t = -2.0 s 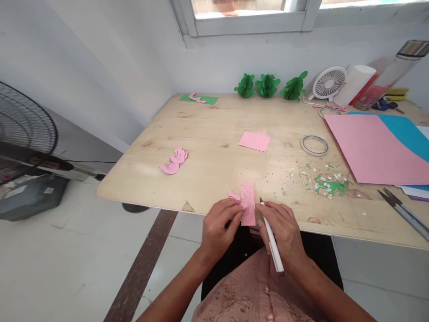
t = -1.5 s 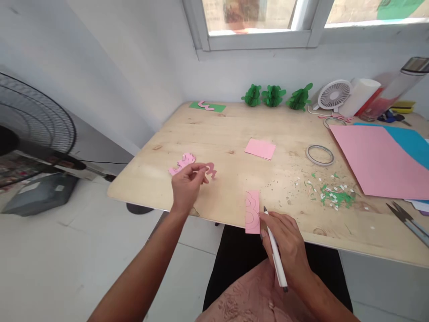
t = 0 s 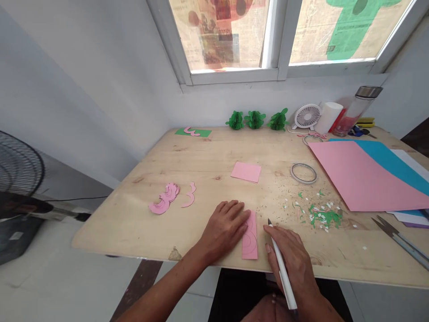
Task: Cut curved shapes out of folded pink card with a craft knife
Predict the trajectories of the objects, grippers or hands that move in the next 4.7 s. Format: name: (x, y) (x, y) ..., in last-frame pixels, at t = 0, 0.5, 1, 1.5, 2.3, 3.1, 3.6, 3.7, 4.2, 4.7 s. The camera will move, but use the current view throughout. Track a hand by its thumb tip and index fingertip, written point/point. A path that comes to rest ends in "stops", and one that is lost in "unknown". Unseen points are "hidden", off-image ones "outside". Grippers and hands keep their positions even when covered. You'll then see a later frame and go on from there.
white pen: (282, 267) (280, 265) (271, 269) (261, 249) (267, 221) (267, 219) (284, 204) (285, 203) (278, 197) (279, 201)
folded pink card with traced curves: (250, 235) (249, 233) (250, 233) (249, 216) (250, 203) (258, 190) (273, 181) (272, 180) stops
left hand: (244, 222)/(249, 215) (248, 181)/(246, 178) (247, 183)/(246, 176) (247, 185)/(247, 177) (246, 179)/(245, 172) (243, 175)/(243, 177) (245, 177)/(245, 179) (245, 178)/(246, 179) (247, 183)/(247, 182) (246, 182)/(248, 182)
right hand: (273, 245)/(264, 229) (273, 245)/(264, 229) (264, 250)/(252, 236) (254, 230)/(246, 225) (259, 204)/(254, 204) (256, 201)/(254, 201) (278, 190)/(271, 189) (278, 192)/(271, 186) (268, 186)/(263, 181) (270, 188)/(264, 183)

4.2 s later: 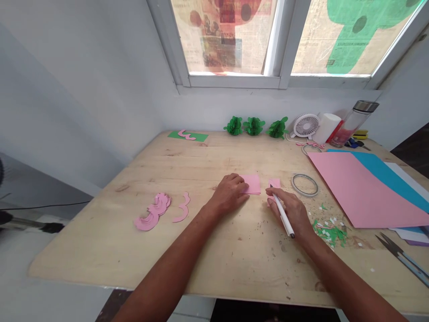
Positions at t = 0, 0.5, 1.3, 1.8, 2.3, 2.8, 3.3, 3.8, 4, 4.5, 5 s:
white pen: (282, 213) (283, 217) (284, 217) (283, 218) (282, 218) (278, 227) (266, 233) (273, 221) stops
plain pink card: (249, 184) (249, 186) (250, 184) (248, 186) (249, 187) (248, 190) (249, 191) stops
left hand: (246, 195)/(247, 193) (245, 194)/(248, 193) (244, 191)/(245, 196) (246, 194)/(247, 181) (246, 196)/(246, 192) (245, 201)/(247, 201) (250, 202)/(251, 202) (243, 202)/(243, 207) (245, 201)/(243, 206) (243, 199)/(243, 207) (242, 197)/(243, 187)
right hand: (271, 200)/(265, 194) (273, 203)/(266, 197) (272, 202)/(266, 198) (271, 203)/(265, 198) (271, 203)/(264, 199) (264, 210)/(254, 201) (260, 214)/(246, 203) (267, 206)/(258, 197) (268, 205)/(259, 198) stops

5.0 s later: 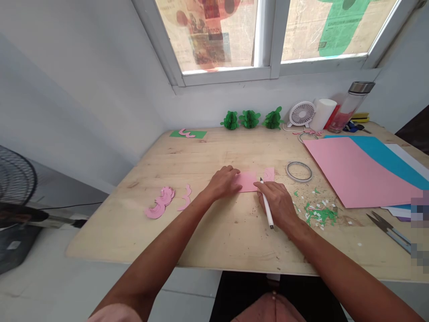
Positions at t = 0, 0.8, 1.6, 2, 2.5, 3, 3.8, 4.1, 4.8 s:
white pen: (267, 204) (266, 205) (266, 205) (266, 205) (266, 205) (266, 205) (268, 204) (268, 215) (265, 253)
plain pink card: (245, 182) (245, 181) (245, 182) (246, 181) (246, 181) (245, 181) (243, 185) (236, 199) (233, 225)
right hand: (261, 191)/(253, 187) (261, 192)/(252, 187) (261, 193)/(252, 188) (261, 193)/(252, 187) (261, 193)/(252, 188) (260, 193)/(252, 187) (262, 191)/(254, 183) (249, 207)/(244, 192) (250, 231)/(244, 232)

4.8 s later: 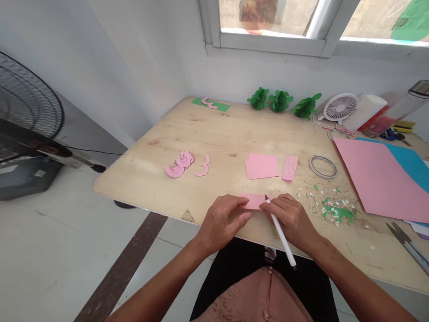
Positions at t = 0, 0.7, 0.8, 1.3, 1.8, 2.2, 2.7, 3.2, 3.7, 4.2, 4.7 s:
white pen: (280, 233) (288, 243) (287, 240) (284, 238) (281, 235) (279, 232) (278, 231) stops
plain pink card: (252, 201) (259, 212) (258, 211) stops
left hand: (249, 213)/(251, 204) (247, 209)/(250, 205) (245, 211)/(249, 202) (253, 235)/(261, 220) (254, 237)/(260, 220) stops
right hand: (268, 211)/(261, 210) (275, 217)/(269, 212) (274, 216)/(269, 211) (272, 214)/(268, 211) (271, 212)/(267, 208) (271, 210)/(267, 208) stops

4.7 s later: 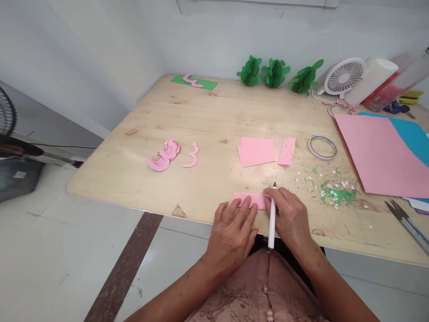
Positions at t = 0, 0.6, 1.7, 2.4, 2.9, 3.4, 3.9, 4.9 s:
white pen: (273, 217) (273, 250) (291, 243) (277, 215) (274, 213) (272, 213) (285, 253) (284, 251)
right hand: (266, 197)/(264, 195) (261, 227)/(252, 217) (283, 220)/(276, 209) (273, 197)/(269, 191) (272, 195)/(267, 191) (271, 194)/(266, 192) (271, 226)/(261, 219) (283, 227)/(272, 219)

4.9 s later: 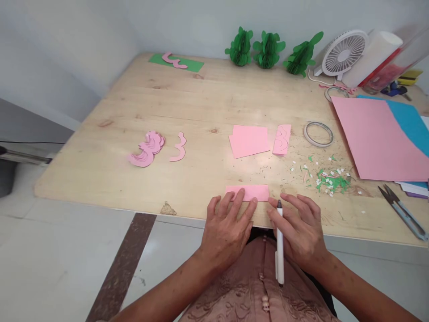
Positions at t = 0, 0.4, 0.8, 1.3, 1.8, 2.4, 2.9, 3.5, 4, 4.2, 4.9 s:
white pen: (280, 243) (273, 241) (273, 242) (273, 241) (273, 243) (265, 245) (280, 248) (270, 232) (271, 226) (275, 232) (268, 242)
plain pink card: (247, 193) (248, 194) (247, 194) (247, 193) (248, 194) (246, 193) (246, 194) (247, 194) (249, 198) stops
left hand: (248, 220)/(256, 202) (248, 220)/(259, 202) (244, 221)/(252, 204) (223, 220)/(228, 203) (244, 226)/(246, 205) (241, 225)/(243, 203) (232, 226)/(232, 201) (237, 222)/(237, 194) (230, 211)/(237, 200) (229, 203)/(237, 197) (228, 189)/(235, 183)
right hand: (278, 219)/(267, 211) (271, 218)/(258, 209) (272, 218)/(261, 212) (272, 218)/(261, 209) (273, 219)/(262, 211) (266, 221)/(253, 214) (278, 221)/(267, 212) (265, 218)/(258, 203) (269, 206)/(260, 194) (269, 212)/(262, 201) (263, 221)/(254, 206)

